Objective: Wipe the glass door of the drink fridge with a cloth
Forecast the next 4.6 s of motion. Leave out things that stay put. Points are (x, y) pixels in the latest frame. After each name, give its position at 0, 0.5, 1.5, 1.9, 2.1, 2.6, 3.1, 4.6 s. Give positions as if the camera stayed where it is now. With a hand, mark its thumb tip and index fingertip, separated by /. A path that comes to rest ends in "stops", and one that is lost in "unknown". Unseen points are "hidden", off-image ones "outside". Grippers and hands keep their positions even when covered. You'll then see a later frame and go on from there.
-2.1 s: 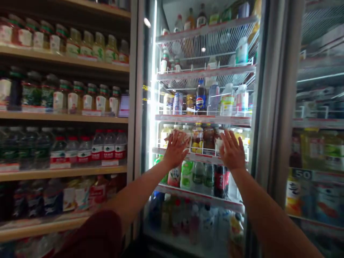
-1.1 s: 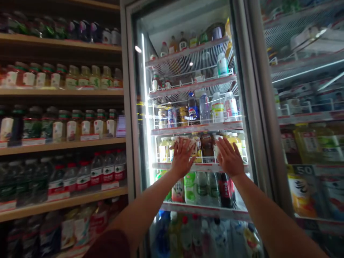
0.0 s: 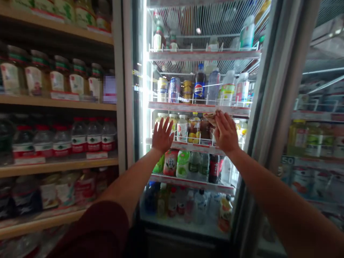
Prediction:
brown and beige patterned cloth: (216, 120) (222, 126) (230, 140) (222, 134) (212, 137) (200, 134) (194, 130) (212, 130)
right hand: (215, 129)/(212, 117) (226, 132)/(224, 117) (230, 147)/(231, 133) (224, 144)/(223, 130) (215, 145)/(210, 131) (205, 143)/(198, 130) (199, 139)/(191, 126) (215, 141)/(209, 128)

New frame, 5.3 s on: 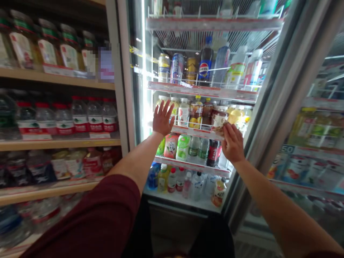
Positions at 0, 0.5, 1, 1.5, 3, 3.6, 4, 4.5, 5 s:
brown and beige patterned cloth: (224, 131) (237, 128) (248, 123) (228, 118) (185, 112) (187, 117) (181, 101) (178, 114) (181, 120)
left hand: (173, 117)/(174, 104) (173, 117)/(174, 104) (173, 117)/(174, 104) (173, 117)/(174, 104) (173, 116)/(174, 104) (194, 134)/(200, 124) (184, 112)/(195, 106) (186, 131)/(194, 121) (188, 137)/(194, 126)
right hand: (225, 136)/(223, 123) (237, 136)/(241, 122) (243, 133)/(251, 118) (228, 130)/(230, 114) (189, 122)/(182, 106) (202, 127)/(199, 113) (217, 128)/(215, 116) (219, 129)/(215, 117) (221, 129)/(216, 115)

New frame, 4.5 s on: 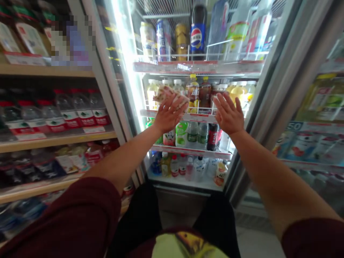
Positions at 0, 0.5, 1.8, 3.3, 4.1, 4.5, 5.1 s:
brown and beige patterned cloth: (170, 99) (174, 105) (190, 119) (178, 121) (166, 121) (164, 117) (163, 122)
left hand: (181, 117)/(188, 105) (184, 123)/(190, 111) (196, 132)/(204, 122) (186, 134)/(193, 124) (178, 133)/(181, 121) (176, 130)/(179, 117) (173, 132)/(177, 121)
right hand: (217, 111)/(212, 99) (219, 112)/(212, 96) (213, 118)/(214, 102) stops

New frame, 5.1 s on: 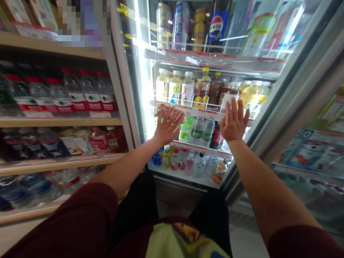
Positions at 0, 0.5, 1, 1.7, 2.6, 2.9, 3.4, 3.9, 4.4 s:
brown and beige patterned cloth: (169, 115) (168, 112) (168, 110) (168, 104) (169, 102) (169, 106) (169, 104) (171, 106) (174, 104)
left hand: (179, 126)/(184, 115) (179, 123)/(183, 112) (179, 122)/(183, 110) (180, 118)/(183, 106) (180, 117)/(184, 104) (180, 118)/(184, 106) (179, 116)/(183, 103) (180, 119)/(186, 107) (183, 117)/(188, 105)

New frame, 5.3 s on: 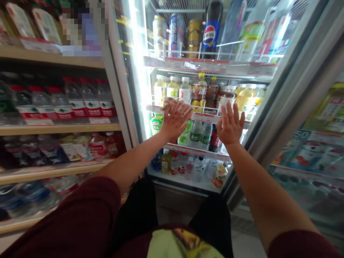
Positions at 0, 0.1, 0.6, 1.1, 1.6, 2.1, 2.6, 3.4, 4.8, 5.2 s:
brown and beige patterned cloth: (178, 110) (177, 106) (180, 108) (180, 103) (180, 106) (183, 107) (185, 101) (206, 98) (203, 115) (201, 120)
left hand: (187, 122)/(192, 110) (187, 119)/(193, 108) (189, 121)/(194, 110) (189, 118)/(195, 106) (188, 119)/(194, 108) (190, 119)/(198, 110) (192, 114)/(199, 103) (210, 119)/(222, 107) (198, 127)/(208, 126) (177, 107)/(182, 95)
right hand: (220, 120)/(221, 106) (220, 120)/(220, 106) (220, 120)/(220, 106) (220, 119)/(221, 106) (220, 120)/(220, 106) (224, 116)/(222, 105) (239, 101)/(242, 83) (239, 103)/(241, 85) (213, 121)/(206, 112) (205, 129)/(198, 120)

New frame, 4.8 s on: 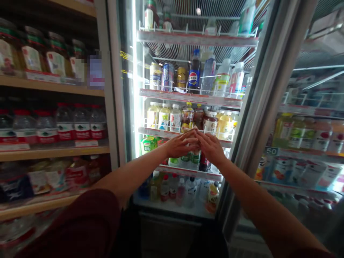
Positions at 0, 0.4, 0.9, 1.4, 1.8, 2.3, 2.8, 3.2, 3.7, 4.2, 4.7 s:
brown and beige patterned cloth: (192, 138) (190, 142) (187, 142) (192, 143) (189, 142) (176, 145) (184, 155) (199, 157) (210, 159) (214, 146) (196, 139)
left hand: (188, 148)/(197, 147) (169, 130)/(173, 120) stops
right hand: (201, 143)/(195, 134) (195, 150)/(188, 142) (188, 155)/(184, 144) (194, 154)/(189, 142) (190, 154)/(182, 144) (181, 155)/(173, 145) (192, 164)/(183, 156) (204, 168)/(198, 157) (213, 170)/(209, 158) (216, 156)/(215, 144) (199, 150)/(193, 139)

